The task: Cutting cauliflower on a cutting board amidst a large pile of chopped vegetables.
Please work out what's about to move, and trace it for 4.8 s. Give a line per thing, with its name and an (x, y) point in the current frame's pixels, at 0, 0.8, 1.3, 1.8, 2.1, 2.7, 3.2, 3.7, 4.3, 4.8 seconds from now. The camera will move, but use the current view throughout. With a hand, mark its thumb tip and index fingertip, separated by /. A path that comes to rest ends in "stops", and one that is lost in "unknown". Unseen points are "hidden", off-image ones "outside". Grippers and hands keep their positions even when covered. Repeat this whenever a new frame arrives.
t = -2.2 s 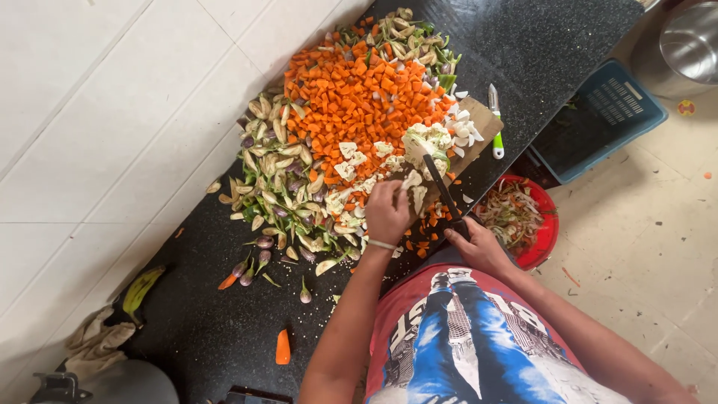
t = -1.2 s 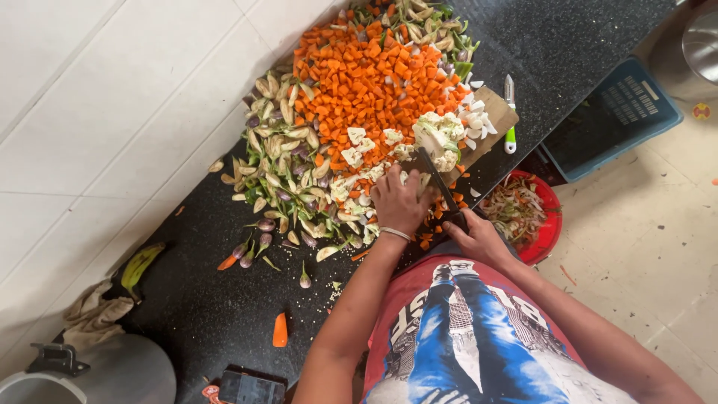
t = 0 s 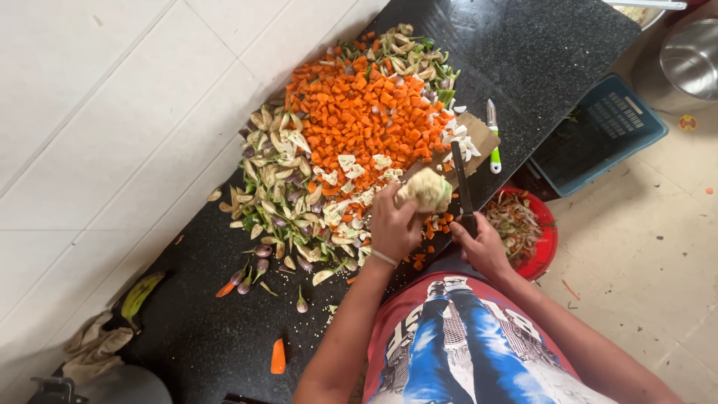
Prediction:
black-handled kitchen knife: (463, 185) (433, 173) (430, 185) (433, 206) (476, 220) (477, 203) (433, 206) (423, 206) (428, 206) (429, 204)
cauliflower head: (425, 191) (419, 213) (413, 206) (413, 192) (402, 176) (400, 189) (394, 191) (398, 186) stops
green cauliflower stem: hidden hidden (432, 215) (428, 216) (461, 220) hidden hidden hidden hidden hidden
left hand: (422, 209)/(414, 204) (431, 234)/(411, 211) (422, 214)/(396, 199) (412, 183)/(387, 180) (398, 175)/(378, 174) (385, 187)/(379, 186) (378, 184)/(377, 192) (380, 180)/(372, 191) (377, 183)/(370, 190) (386, 179)/(371, 179)
right hand: (454, 224)/(458, 225) (436, 219)/(444, 194) (431, 220)/(435, 209) (435, 228)/(433, 218) (455, 230)/(457, 222) (479, 238)/(482, 232) (451, 242)/(458, 230) (448, 237)/(462, 228) stops

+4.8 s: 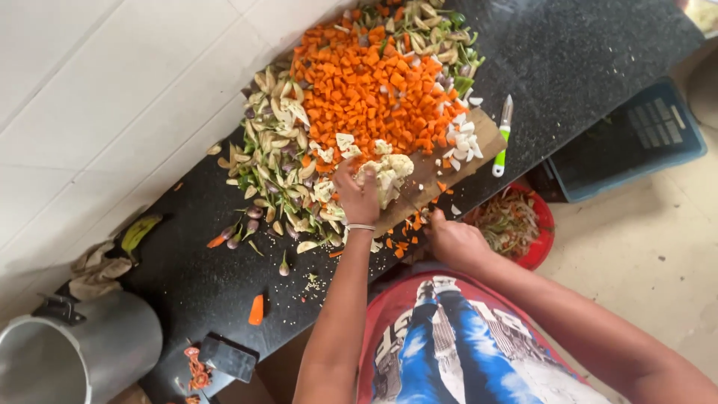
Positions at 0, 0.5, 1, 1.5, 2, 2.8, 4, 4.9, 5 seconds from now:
black-handled kitchen knife: (415, 200) (403, 209) (400, 199) (398, 195) (370, 197) (372, 206) (377, 206) (378, 213) (376, 215)
cauliflower head: (387, 175) (371, 191) (357, 198) (375, 194) (367, 196) (369, 197) (368, 205) (367, 215) (367, 216)
left hand: (372, 169)/(360, 163) (381, 193)/(355, 171) (357, 210)/(334, 181) (385, 220)/(364, 184) (367, 216)/(349, 195) (366, 218)/(352, 200) (373, 223)/(353, 208) (365, 230)/(354, 213) (365, 228)/(354, 214)
right hand: (429, 233)/(441, 225) (416, 238)/(427, 230) (407, 238)/(420, 238) (406, 237)/(417, 231) (385, 232)/(403, 229) (390, 240)/(406, 232) (392, 237)/(406, 232) (396, 244)/(409, 237) (392, 244)/(407, 238)

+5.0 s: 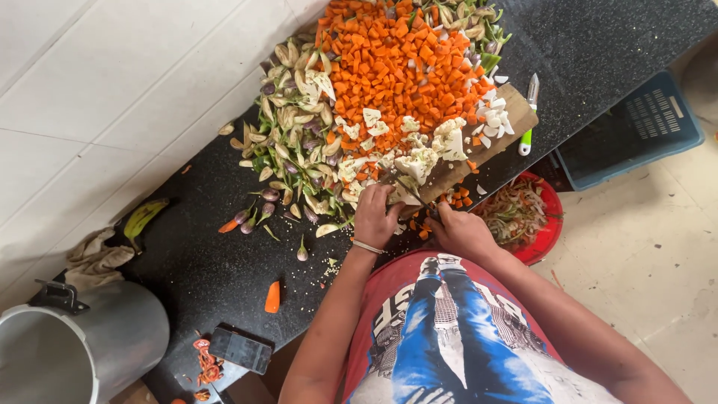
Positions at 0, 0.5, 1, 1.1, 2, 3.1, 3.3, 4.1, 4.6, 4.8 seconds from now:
black-handled kitchen knife: (413, 192) (412, 196) (417, 201) (421, 201) (430, 189) (445, 180) (454, 178) (440, 175) (432, 174) (427, 179)
cauliflower head: (402, 194) (402, 190) (399, 195) (398, 191) (403, 181) (359, 71) (370, 64) stops
cauliflower floret chunk: (417, 165) (417, 165) (417, 165) (417, 165) (417, 165) (417, 165) (426, 158) (425, 185) (415, 180) (415, 180)
left hand: (402, 206)/(392, 190) (401, 202)/(392, 190) (402, 200)/(390, 189) (399, 200)/(388, 189) (410, 200)/(400, 164) (392, 128)/(365, 97) (423, 174)/(414, 144) (422, 205)/(417, 194) (416, 203)/(403, 197) (415, 198)/(400, 192)
right hand: (430, 222)/(444, 216) (424, 218)/(441, 214) (438, 232)/(454, 223) (438, 229)/(450, 225) (441, 224)/(453, 224) (450, 220)/(457, 217) (455, 217)/(459, 215) (446, 216)/(452, 209) (442, 213)/(452, 206) (439, 214)/(451, 204)

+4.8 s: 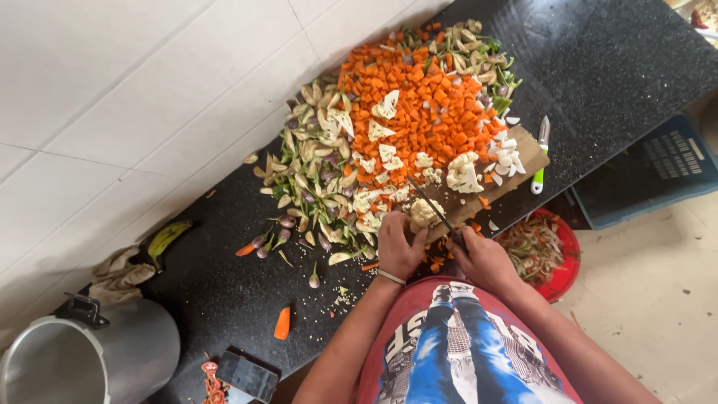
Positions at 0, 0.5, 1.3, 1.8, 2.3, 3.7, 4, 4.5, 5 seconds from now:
black-handled kitchen knife: (438, 212) (443, 225) (442, 225) (443, 206) (435, 224) (432, 229) (431, 231) (431, 231) (438, 212)
cauliflower floret chunk: (425, 212) (426, 212) (427, 211) (416, 219) (420, 223) (420, 225) (419, 226) (398, 234) hidden
left hand: (426, 230)/(411, 223) (424, 228)/(413, 216) (423, 229)/(413, 217) (409, 227)/(405, 210) (420, 228)/(410, 225) (414, 238)/(416, 232) (422, 237)/(417, 233) (405, 241)/(393, 240) (423, 229)/(415, 214)
right hand: (450, 246)/(461, 237) (458, 253)/(472, 247) (456, 246)/(468, 242) (451, 240)/(462, 240) (444, 248)/(459, 243) (444, 252)/(461, 248) (444, 251)/(460, 248) (451, 259)/(465, 252) (451, 243)/(466, 241)

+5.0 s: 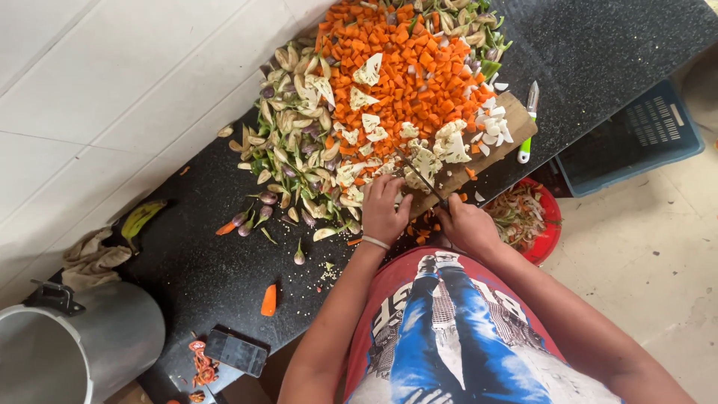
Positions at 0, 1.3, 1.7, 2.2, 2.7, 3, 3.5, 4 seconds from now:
black-handled kitchen knife: (424, 181) (429, 194) (430, 178) (449, 182) (465, 185) (433, 187) (416, 196) (415, 194)
left hand: (410, 198)/(402, 183) (416, 191)/(408, 181) (432, 192)/(410, 168) (433, 186)/(423, 169) (379, 153)/(381, 140) (388, 191)/(384, 167) (402, 192)/(397, 188) (400, 191)/(396, 185)
right hand: (438, 211)/(452, 209) (449, 217)/(457, 209) (442, 220)/(449, 215) (450, 218)/(461, 216) (460, 228)/(471, 231) (437, 221)/(444, 211) (424, 216)/(440, 212) (425, 214)/(441, 210)

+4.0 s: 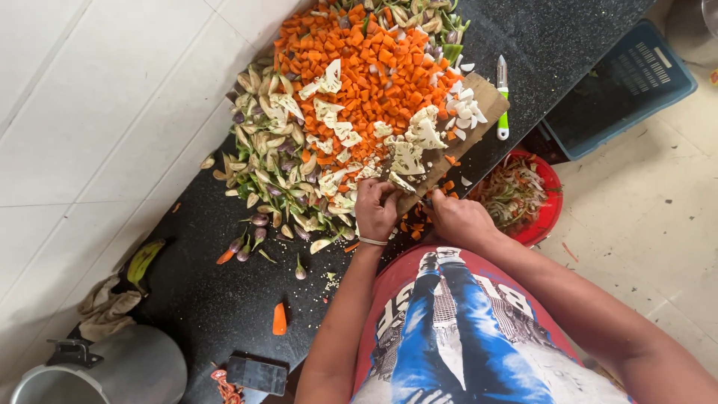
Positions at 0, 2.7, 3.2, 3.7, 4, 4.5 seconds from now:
black-handled kitchen knife: (413, 193) hidden hidden (431, 171) (475, 158) (459, 159)

